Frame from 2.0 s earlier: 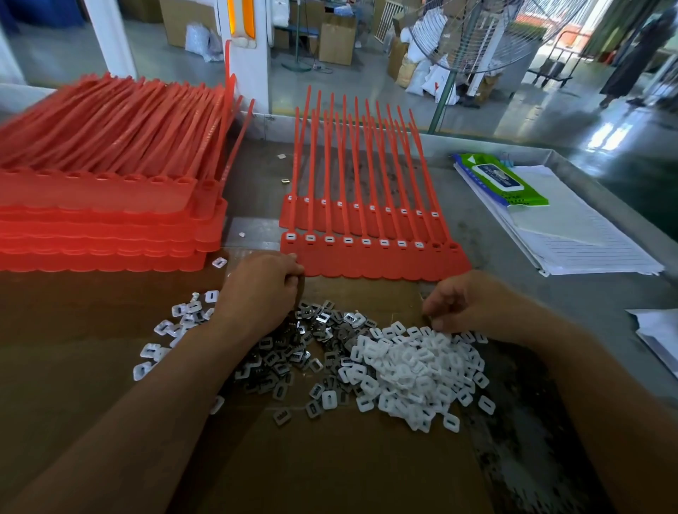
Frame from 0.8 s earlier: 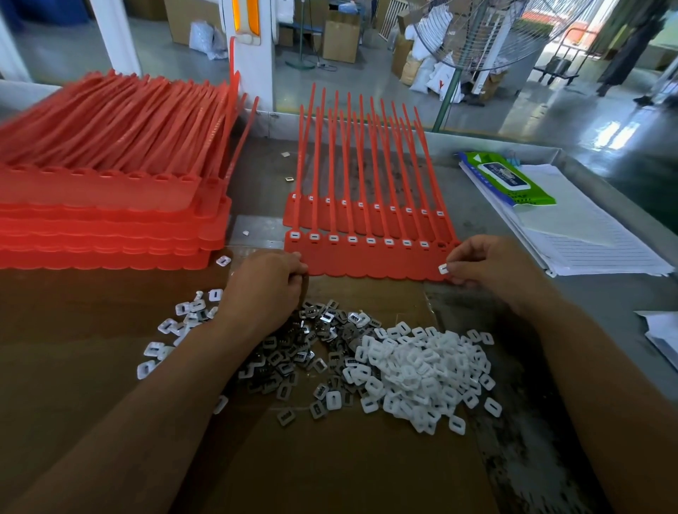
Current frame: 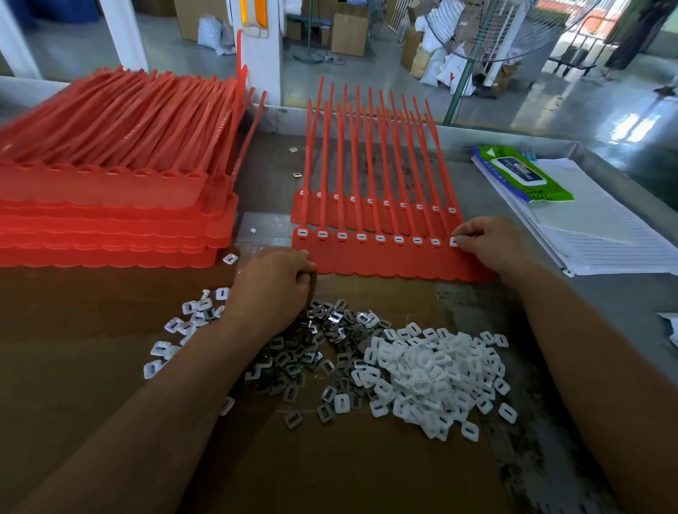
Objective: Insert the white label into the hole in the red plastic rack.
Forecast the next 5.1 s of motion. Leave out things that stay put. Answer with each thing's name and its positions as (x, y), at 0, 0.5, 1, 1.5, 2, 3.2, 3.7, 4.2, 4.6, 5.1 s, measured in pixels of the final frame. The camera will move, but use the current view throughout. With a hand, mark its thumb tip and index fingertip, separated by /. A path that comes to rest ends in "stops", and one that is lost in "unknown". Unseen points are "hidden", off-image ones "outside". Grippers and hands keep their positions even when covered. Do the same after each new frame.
white plastic label: hidden hidden hidden hidden hidden (467, 277) (475, 239) (470, 243) (470, 245) (467, 239)
right hand: (449, 237)/(446, 233) (448, 241)/(449, 237) (451, 243)/(453, 230) (463, 236)/(455, 230) (439, 315)/(436, 309) (457, 272)/(458, 267) (473, 232)/(469, 230) (467, 240)/(464, 235) (468, 244)/(467, 228) (458, 241)/(462, 229)

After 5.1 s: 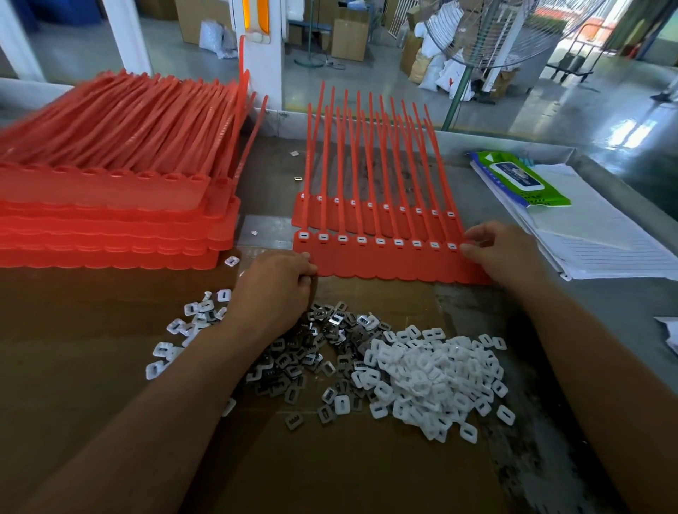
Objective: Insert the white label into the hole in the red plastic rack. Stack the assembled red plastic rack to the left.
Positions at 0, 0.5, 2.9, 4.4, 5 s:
red plastic rack: (111, 165) (111, 165) (128, 112) (374, 235) (373, 236)
left hand: (303, 268)/(315, 257) (304, 267)/(316, 255) (287, 233)/(296, 223) (277, 258)/(294, 242) (273, 273)/(302, 251)
right hand: (457, 244)/(461, 233) (396, 280)/(388, 279) (271, 151)/(272, 135) (453, 266)/(466, 261) (457, 267)/(470, 255)

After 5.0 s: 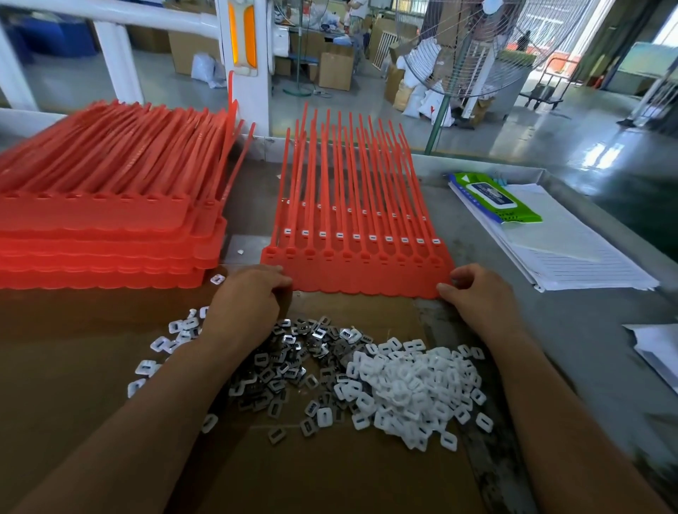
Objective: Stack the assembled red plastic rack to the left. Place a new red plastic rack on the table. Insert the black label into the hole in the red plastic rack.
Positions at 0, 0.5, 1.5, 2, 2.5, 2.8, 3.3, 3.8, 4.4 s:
red plastic rack: (356, 252) (355, 249) (325, 243) stops
black metal label: hidden hidden hidden (313, 317) (302, 315) (306, 258) (272, 250) stops
left hand: (259, 289)/(288, 268) (259, 293)/(289, 267) (275, 287)/(295, 268) (274, 288)/(292, 267) (275, 291)/(293, 269) (277, 285)/(291, 277) (275, 291)/(294, 276) stops
right hand: (438, 281)/(450, 269) (332, 302)/(323, 299) (307, 303)/(304, 308) (315, 308)/(308, 315) (301, 314)/(291, 315) (308, 253)/(303, 259) (274, 241)/(275, 254) (272, 246)/(275, 239) (286, 239)/(278, 247)

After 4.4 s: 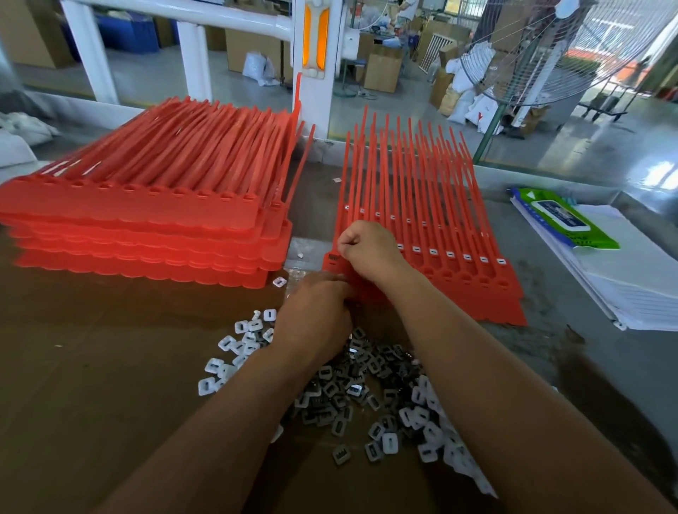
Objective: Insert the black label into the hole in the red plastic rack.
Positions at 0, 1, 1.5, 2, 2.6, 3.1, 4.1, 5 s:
black metal label: hidden (385, 348) (388, 301) (360, 254) (353, 259) stops
right hand: (345, 246)/(337, 254) (380, 350)/(374, 344) (380, 308)/(383, 302) (364, 249)/(356, 254) (357, 249)/(355, 260) (356, 254)/(353, 252) (376, 310)/(370, 306) (367, 332)/(361, 332)

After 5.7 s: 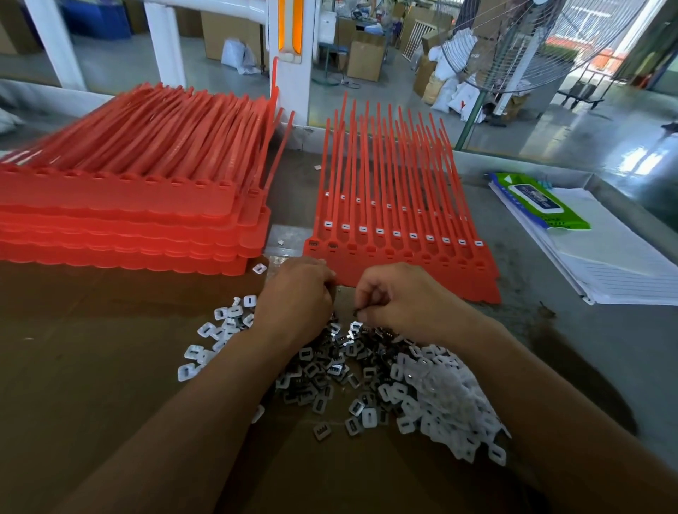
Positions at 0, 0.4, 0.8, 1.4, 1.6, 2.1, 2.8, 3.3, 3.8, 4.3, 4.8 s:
black metal label: (357, 312) (364, 312) (366, 281) (350, 246) stops
black metal label: hidden hidden hidden hidden hidden hidden hidden (365, 302) (378, 254) (371, 248) (370, 249)
right hand: (351, 315)/(354, 309) (357, 312)/(357, 312) (363, 277)/(360, 282) (352, 240)/(344, 247) (351, 242)/(344, 251) (349, 244)/(347, 247) (353, 300)/(351, 295) (358, 305)/(361, 300) (379, 252)/(374, 255) (375, 244)/(368, 250) (373, 243)/(366, 253)

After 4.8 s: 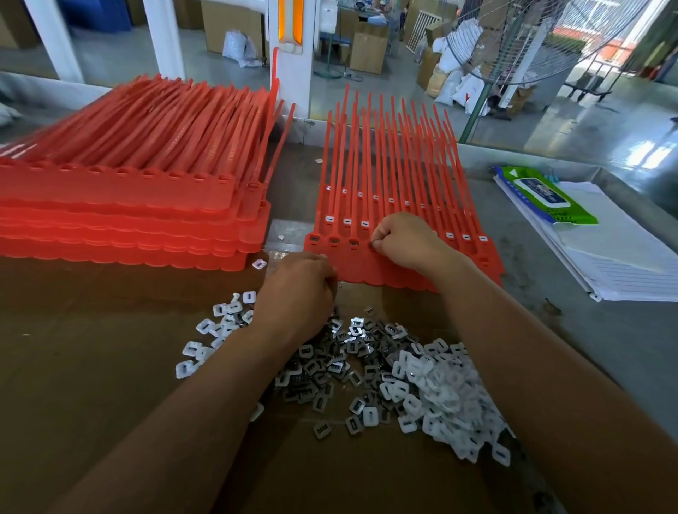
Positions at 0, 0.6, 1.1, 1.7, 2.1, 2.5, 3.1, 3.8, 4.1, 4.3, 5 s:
black metal label: hidden hidden hidden (368, 312) (369, 310) (401, 251) (391, 246) stops
right hand: (375, 238)/(369, 248) (371, 243)/(368, 243) (370, 255)/(369, 241) (366, 309)/(361, 305) (370, 308)/(363, 305) (402, 250)/(391, 248) (391, 244)/(382, 243) (390, 248)/(388, 240) (391, 257)/(386, 246) (370, 289)/(365, 288) (353, 315)/(357, 313)

